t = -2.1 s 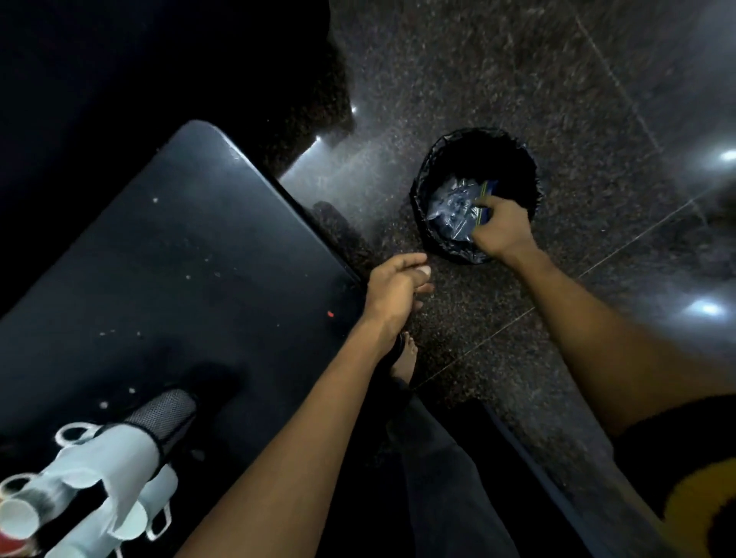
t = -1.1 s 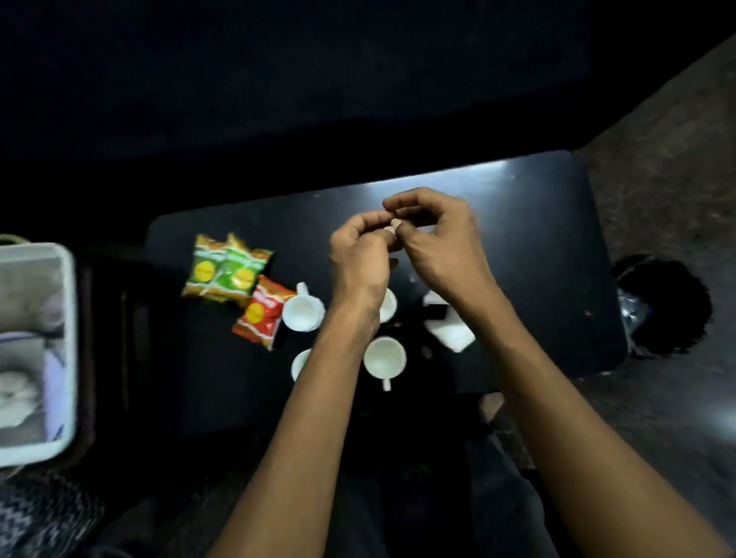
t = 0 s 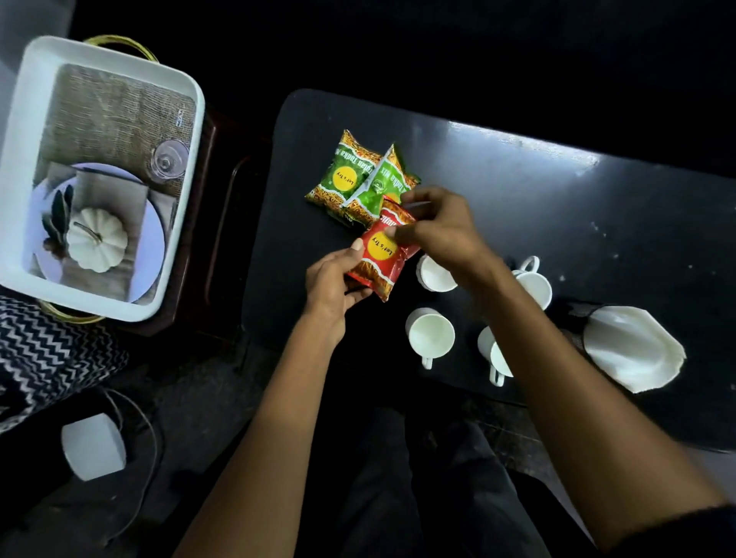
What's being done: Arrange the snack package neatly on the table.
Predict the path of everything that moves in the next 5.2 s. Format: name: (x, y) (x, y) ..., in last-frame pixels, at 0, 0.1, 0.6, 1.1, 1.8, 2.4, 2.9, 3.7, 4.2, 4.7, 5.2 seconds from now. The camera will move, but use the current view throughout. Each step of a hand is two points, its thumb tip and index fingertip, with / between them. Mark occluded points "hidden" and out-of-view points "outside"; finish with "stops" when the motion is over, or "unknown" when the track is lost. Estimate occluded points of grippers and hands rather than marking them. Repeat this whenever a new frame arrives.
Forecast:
red snack packet: (383, 249) (389, 243) (493, 191) (492, 206) (459, 177) (448, 176) stops
light green snack packet: (381, 190) (381, 190) (381, 190) (381, 190) (386, 182) (373, 176) (497, 161) (540, 208) (527, 166) (521, 164) (517, 178)
dark green snack packet: (343, 176) (343, 176) (343, 176) (343, 176) (343, 176) (343, 176) (343, 176) (343, 171) (341, 170) (344, 173) (371, 168)
left hand: (362, 244)/(363, 252) (365, 242)/(367, 248) (461, 197)/(452, 195) (515, 170)/(489, 157) (398, 198)/(371, 166) (390, 188)/(358, 170) (442, 186)/(422, 158) (354, 206)/(321, 164) (353, 202)/(317, 169) (357, 206)/(322, 173) (391, 196)/(357, 171)
right hand: (387, 229)/(402, 203) (409, 221)/(418, 195) (519, 192)/(530, 175) (485, 241)/(505, 170) (442, 179)/(484, 165) (455, 179)/(487, 159) (514, 159)/(507, 163) (548, 201)/(553, 205) (536, 158)/(562, 142) (527, 207)/(502, 168) (516, 210)/(547, 157)

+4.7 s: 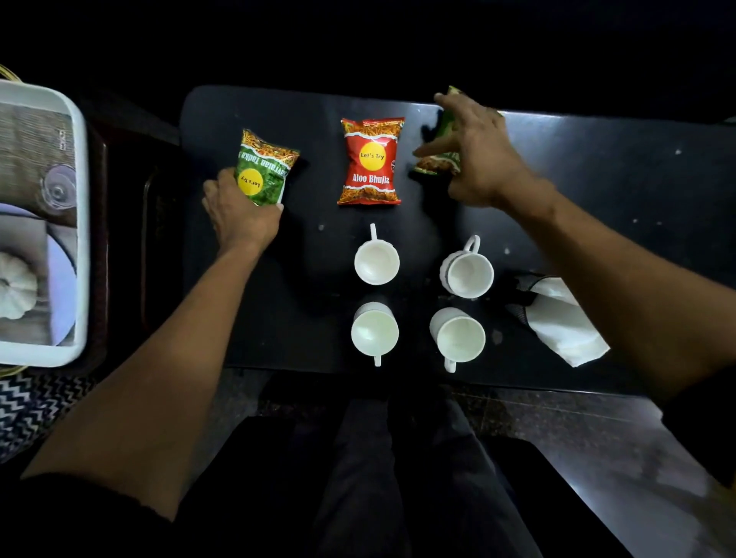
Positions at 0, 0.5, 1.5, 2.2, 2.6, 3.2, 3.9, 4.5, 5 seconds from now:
light green snack packet: (446, 138) (447, 153) (433, 170) (449, 166) stops
dark green snack packet: (261, 174) (285, 167) (330, 180) (392, 182) (518, 184) (572, 197) (586, 169) (564, 176) (558, 177)
left hand: (281, 207)/(237, 176) (311, 193)/(271, 170) (349, 206)/(307, 179) (408, 203)/(362, 178) (488, 222)/(450, 169) (538, 225)/(503, 182) (533, 189)/(510, 164) (524, 172)/(522, 163) (451, 180)/(448, 148)
right hand: (454, 185)/(424, 146) (445, 189)/(471, 127) (434, 212)/(436, 140) (446, 186)/(457, 133) (507, 198)/(500, 159) (547, 208)/(560, 159) (569, 194)/(575, 172) (546, 222)/(599, 143) (524, 212)/(557, 141)

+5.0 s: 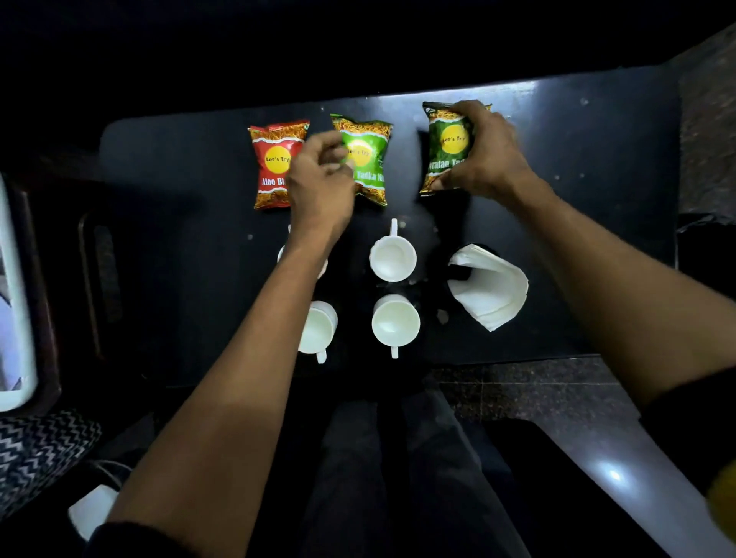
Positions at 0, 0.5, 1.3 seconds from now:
left hand: (346, 168)/(339, 138) (295, 198)/(272, 126) (294, 198)/(271, 128)
right hand: (433, 187)/(452, 113) (434, 198)/(446, 119) (367, 201)/(341, 132)

